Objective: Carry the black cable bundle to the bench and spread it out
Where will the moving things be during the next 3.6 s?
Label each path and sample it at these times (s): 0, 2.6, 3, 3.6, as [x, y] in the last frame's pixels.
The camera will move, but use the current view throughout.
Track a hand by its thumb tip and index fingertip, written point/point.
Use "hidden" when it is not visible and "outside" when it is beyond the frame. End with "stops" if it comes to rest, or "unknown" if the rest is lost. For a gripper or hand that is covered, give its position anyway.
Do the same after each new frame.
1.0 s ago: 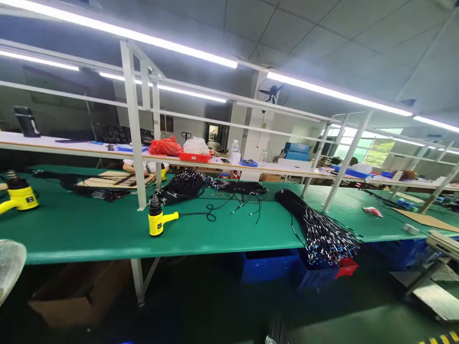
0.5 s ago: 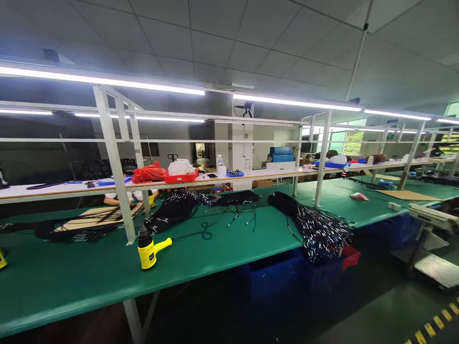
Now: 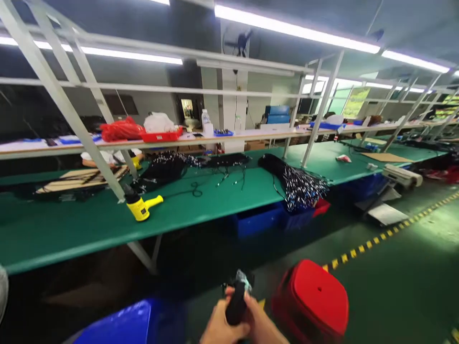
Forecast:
black cable bundle: [237, 298] [248, 314] [248, 311] [245, 318]

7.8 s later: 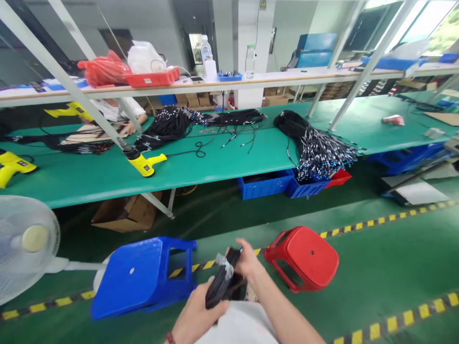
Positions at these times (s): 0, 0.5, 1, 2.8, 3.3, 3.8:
black cable bundle: [227, 273] [234, 270] [233, 271] [242, 225] [298, 178] [222, 182]
left hand: [228, 300]/[225, 296] [229, 301]/[225, 290] [240, 296]/[225, 309] [214, 274]/[206, 252] [231, 231]/[230, 222] [189, 215]/[188, 214]
right hand: [230, 232]/[229, 242] [229, 245]/[232, 254] [237, 238]/[235, 247] [241, 218]/[256, 214] unknown

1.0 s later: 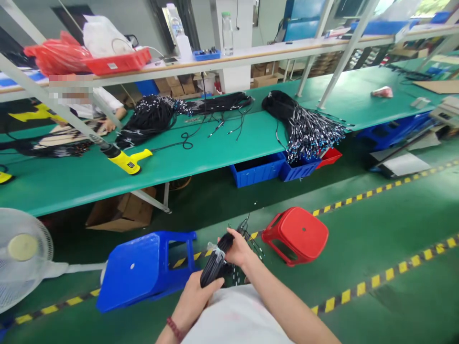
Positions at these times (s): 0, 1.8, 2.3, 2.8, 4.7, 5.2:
black cable bundle: [221, 258] [214, 215] [277, 161] [196, 173] [144, 187] [151, 168]
left hand: [226, 280]/[213, 294] [203, 263]/[195, 243] [219, 221]/[217, 212] [176, 210]/[174, 209] [59, 220]/[67, 208] [62, 191]/[63, 186]
right hand: [225, 226]/[223, 235] [211, 208]/[228, 202] unknown

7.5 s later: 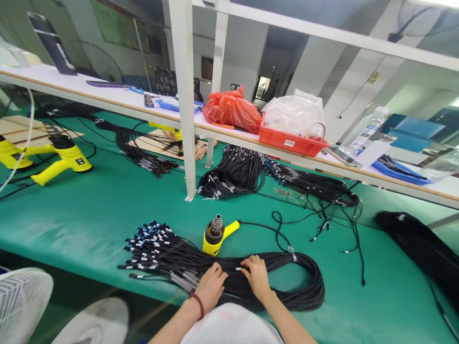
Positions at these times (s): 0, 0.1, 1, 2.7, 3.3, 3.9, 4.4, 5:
black cable bundle: [226, 275] [227, 276] [229, 277] [220, 286] [221, 289] [219, 285] [204, 277] [220, 280]
left hand: [220, 284]/[228, 281] [218, 286]/[227, 280] [234, 285]/[242, 274] [205, 307]/[197, 305] [169, 275]/[151, 287] [136, 257]/[129, 257] [140, 288]/[144, 291] [179, 269]/[179, 275]
right hand: [245, 267]/[241, 266] [244, 267]/[240, 267] [243, 273]/[244, 277] [240, 282]/[240, 288] [244, 279]/[245, 287] [180, 279]/[173, 277] [133, 259]/[128, 247] [211, 297]/[203, 301]

